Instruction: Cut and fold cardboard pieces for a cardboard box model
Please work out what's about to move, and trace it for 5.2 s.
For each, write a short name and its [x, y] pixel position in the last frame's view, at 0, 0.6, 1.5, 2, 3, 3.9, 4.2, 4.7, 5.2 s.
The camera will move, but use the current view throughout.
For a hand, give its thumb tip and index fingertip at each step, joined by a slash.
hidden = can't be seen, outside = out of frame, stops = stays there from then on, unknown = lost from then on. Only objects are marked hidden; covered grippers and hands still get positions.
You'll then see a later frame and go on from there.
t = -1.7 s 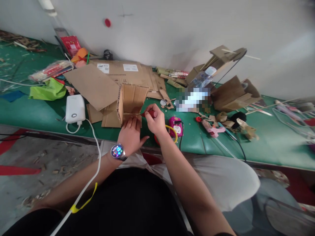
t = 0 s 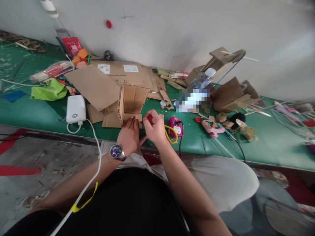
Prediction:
red utility knife: [149, 119] [151, 125] [153, 122] [150, 128] [152, 124] [150, 107] [150, 107] [149, 107] [147, 108]
left hand: [146, 135]/[139, 117] [139, 128]/[139, 119] [141, 130]/[138, 119] [133, 132]/[136, 121] [131, 129]/[136, 121] [134, 130]/[137, 121] stops
right hand: [146, 118]/[146, 119] [150, 126]/[146, 122] [155, 126]/[151, 117] [152, 134]/[149, 123] [149, 126]/[150, 120] [149, 102]/[150, 104] [147, 103]/[149, 105] [145, 105]/[146, 105] [142, 106]/[145, 106]

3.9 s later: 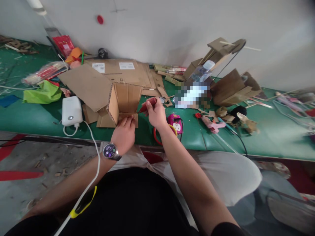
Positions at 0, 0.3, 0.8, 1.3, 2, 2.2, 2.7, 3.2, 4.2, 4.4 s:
red utility knife: [148, 105] [147, 105] [146, 105] [144, 106] [143, 108] [143, 110] [144, 110] stops
right hand: [146, 100]/[147, 102] [144, 101]/[146, 103] [142, 103]/[143, 103] [139, 104]/[142, 105] [137, 107]/[141, 107] [138, 109]/[141, 108] [141, 109]/[143, 108] [137, 113]/[140, 110] [141, 112]/[143, 110] [140, 112]/[142, 111]

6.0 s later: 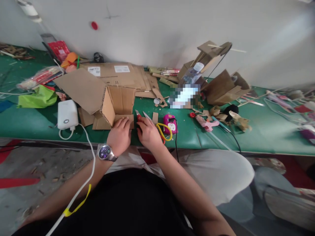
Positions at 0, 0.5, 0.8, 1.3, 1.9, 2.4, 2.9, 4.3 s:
red utility knife: [140, 119] [152, 123] stops
small rectangular cardboard piece: [124, 121] [124, 120] [124, 120] [133, 128] [152, 153] [145, 152] [144, 154] [131, 146]
left hand: [130, 129]/[131, 120] [133, 128]/[132, 120] [133, 127]/[134, 121] [129, 127]/[134, 125] [133, 135]/[145, 144] [144, 152]/[141, 143] [143, 155]/[139, 149] [134, 152]/[133, 154]
right hand: [139, 128]/[134, 124] [152, 136]/[148, 133] [158, 143]/[154, 140] [159, 143]/[157, 139] [166, 149]/[158, 150] [166, 147]/[158, 140] [154, 148]/[155, 152] [158, 136]/[155, 127]

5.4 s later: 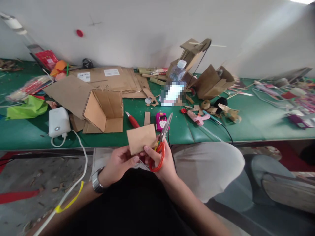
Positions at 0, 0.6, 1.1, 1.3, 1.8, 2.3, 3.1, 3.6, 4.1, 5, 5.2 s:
scissors with red and yellow handles: [161, 140] [167, 146] [164, 143] [153, 148] [146, 160] [145, 159] [144, 159] [144, 159] stops
small rectangular cardboard piece: [142, 139] [134, 153] [136, 142] [132, 144] [121, 125] [128, 130] stops
left hand: [139, 156]/[140, 152] [122, 146]/[117, 151] [122, 157]/[134, 146] [131, 146]/[131, 151] [121, 125]/[123, 130] [128, 130]/[130, 136] [126, 131]/[129, 137] stops
right hand: [144, 146]/[154, 140] [152, 153]/[160, 148] [144, 149]/[156, 145] [138, 154]/[148, 150] [139, 169]/[141, 164] [138, 162]/[140, 163] [136, 163]/[140, 165] [136, 163]/[140, 165] [132, 164]/[139, 164] [136, 160]/[139, 164] [135, 160]/[138, 164]

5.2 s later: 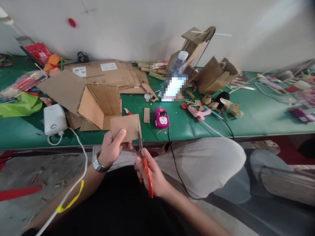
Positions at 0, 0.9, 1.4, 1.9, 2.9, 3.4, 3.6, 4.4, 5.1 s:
scissors with red and yellow handles: [142, 154] [143, 154] [145, 150] [144, 150] [142, 143] [141, 131] [141, 132] [143, 120] [142, 116]
small rectangular cardboard piece: [125, 128] [127, 131] [128, 133] [127, 134] [126, 133] [126, 122] [127, 123] [118, 124] [115, 128]
left hand: [125, 129]/[128, 136] [127, 132]/[129, 139] [128, 134]/[131, 143] [128, 135]/[130, 143] [127, 133]/[129, 142] [128, 122]/[128, 128] [128, 124]/[129, 129] [118, 124]/[120, 130] [114, 131]/[110, 139]
right hand: [135, 158]/[137, 161] [135, 156]/[134, 159] [136, 153]/[135, 157] [135, 151]/[134, 155] [131, 145]/[134, 151] [131, 131]/[132, 137] [131, 131]/[132, 136] [139, 126]/[143, 118] [118, 141]/[117, 127]

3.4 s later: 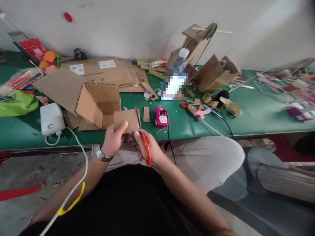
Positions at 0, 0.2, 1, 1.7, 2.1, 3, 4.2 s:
scissors with red and yellow handles: [141, 131] [141, 132] [143, 120] [142, 115] stops
small rectangular cardboard piece: [126, 121] [126, 122] [117, 123] [115, 127] [114, 122] [111, 119] [115, 117]
partly built cardboard box model: [98, 104] [98, 104] [98, 104] [98, 104] [98, 104] [101, 102] [106, 101]
left hand: [128, 122]/[128, 128] [127, 123]/[129, 129] [117, 124]/[119, 129] [113, 131]/[109, 139] [101, 132]/[91, 127] [106, 125]/[100, 126] [108, 124]/[104, 122]
right hand: [131, 131]/[132, 137] [131, 130]/[131, 136] [139, 126]/[143, 117] [118, 141]/[117, 127] [117, 131]/[116, 123] [120, 124]/[116, 119] [127, 123]/[120, 112]

